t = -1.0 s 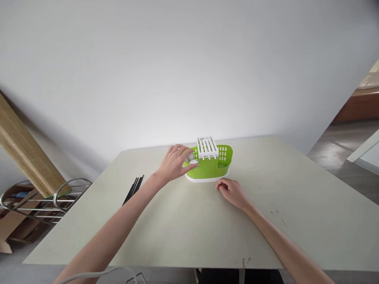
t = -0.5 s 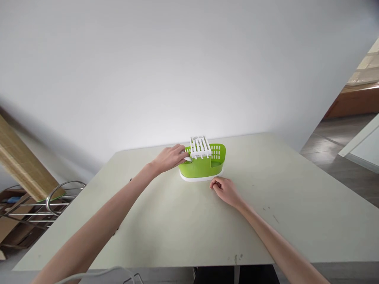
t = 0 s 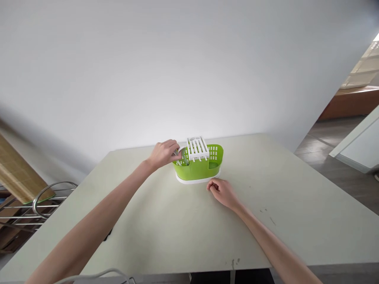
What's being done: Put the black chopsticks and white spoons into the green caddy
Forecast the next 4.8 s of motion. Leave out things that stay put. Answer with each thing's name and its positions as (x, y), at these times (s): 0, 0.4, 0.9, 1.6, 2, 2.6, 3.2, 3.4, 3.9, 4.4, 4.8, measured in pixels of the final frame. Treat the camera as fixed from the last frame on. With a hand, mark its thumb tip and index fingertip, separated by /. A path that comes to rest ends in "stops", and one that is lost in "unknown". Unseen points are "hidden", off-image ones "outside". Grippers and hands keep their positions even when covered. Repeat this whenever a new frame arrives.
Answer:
bunch of white spoons: (181, 155) (180, 151) (184, 148) (179, 142) (156, 129) (130, 183) (138, 199) (139, 199) stops
left hand: (178, 151)/(176, 153) (174, 143)/(172, 148) (181, 142)/(177, 145) (174, 128)/(172, 132) (145, 114)/(144, 121) (130, 164)/(123, 172) (148, 182)/(139, 185) (150, 182)/(142, 186) (146, 178)/(144, 184) (156, 160)/(158, 157) (209, 164)/(211, 151)

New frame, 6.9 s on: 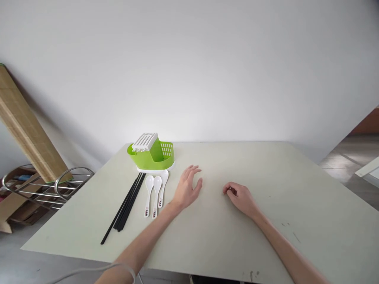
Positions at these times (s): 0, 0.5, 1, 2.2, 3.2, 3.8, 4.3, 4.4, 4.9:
bundle of black chopsticks: (127, 204) (127, 204) (127, 204) (127, 204) (127, 204) (129, 202) (125, 198) (125, 198) (126, 193)
left hand: (200, 179)/(202, 171) (203, 175)/(205, 181) (207, 182)/(208, 189) (210, 195)/(209, 202) (134, 205)/(120, 196) (130, 206)/(125, 194) (119, 208)/(123, 197) (118, 207)/(122, 198) (117, 200)/(120, 199)

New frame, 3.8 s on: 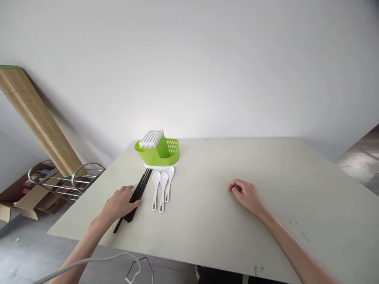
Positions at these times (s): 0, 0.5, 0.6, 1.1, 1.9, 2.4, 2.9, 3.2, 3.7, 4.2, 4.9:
bundle of black chopsticks: (137, 196) (133, 192) (133, 192) (134, 187) (129, 184) (123, 187) (119, 167) (131, 166) (185, 169) (201, 172) (201, 169)
left hand: (138, 199)/(133, 188) (128, 201)/(131, 191) (127, 200)/(130, 192) (126, 193)/(128, 193) (124, 189)/(127, 184) (125, 190)/(127, 182) (125, 174)/(128, 179) (145, 161)/(139, 178) (199, 170)/(188, 184) (212, 177)/(201, 189) (208, 174)/(199, 185)

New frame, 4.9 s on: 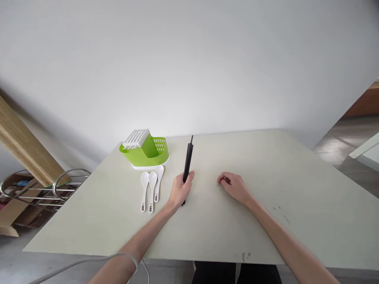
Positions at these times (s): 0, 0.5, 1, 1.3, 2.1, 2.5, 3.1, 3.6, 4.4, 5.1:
bunch of white spoons: (152, 186) (152, 186) (152, 186) (152, 186) (152, 186) (152, 186) (152, 186) (152, 186) (156, 182) (209, 186)
bundle of black chopsticks: (188, 167) (180, 166) (186, 168) (176, 170) (194, 177) (193, 182) (192, 188) (188, 195) stops
left hand: (194, 171)/(187, 183) (187, 168)/(181, 180) (190, 172)/(182, 183) (185, 171)/(178, 185) (195, 183)/(188, 193) unknown
right hand: (224, 181)/(219, 184) (223, 181)/(219, 184) (223, 182)/(219, 185) (223, 182)/(219, 185) (223, 182)/(219, 185) (224, 182)/(219, 185) (224, 181)/(219, 185) (223, 182)/(219, 186) (223, 182)/(219, 186) (238, 171)/(234, 172)

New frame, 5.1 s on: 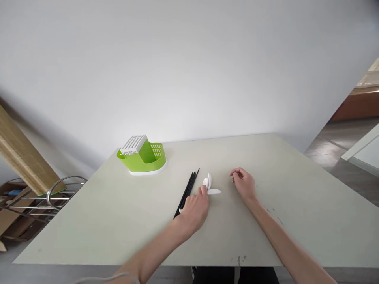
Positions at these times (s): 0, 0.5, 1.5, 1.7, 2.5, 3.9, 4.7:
green utensil caddy: (142, 157) (142, 157) (147, 157) (155, 156) (211, 153) stops
bunch of white spoons: (205, 190) (211, 192) (210, 196) stops
left hand: (198, 203)/(205, 193) (212, 199)/(214, 187) (144, 152)/(135, 142) (152, 150)/(146, 141) (212, 142)/(213, 137) (172, 164)/(168, 173) (184, 192)/(182, 189)

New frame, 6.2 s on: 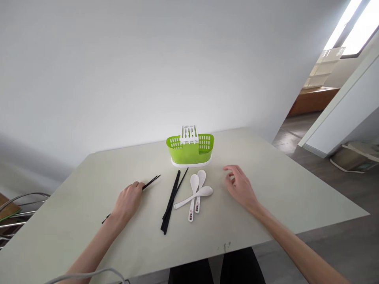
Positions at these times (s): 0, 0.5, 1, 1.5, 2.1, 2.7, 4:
pair of black chopsticks: (134, 196) (130, 192) (128, 156) (149, 124) (172, 135) (168, 138) (169, 141)
left hand: (135, 193)/(144, 189) (134, 190)/(140, 188) (134, 156)/(130, 154) (151, 120)/(146, 118) (176, 134)/(173, 134) (174, 137)/(171, 138) (174, 167)/(167, 166)
right hand: (228, 178)/(222, 171) (210, 164)/(201, 154) (217, 167)/(209, 154) (239, 179)/(237, 170) (238, 178)/(235, 174) stops

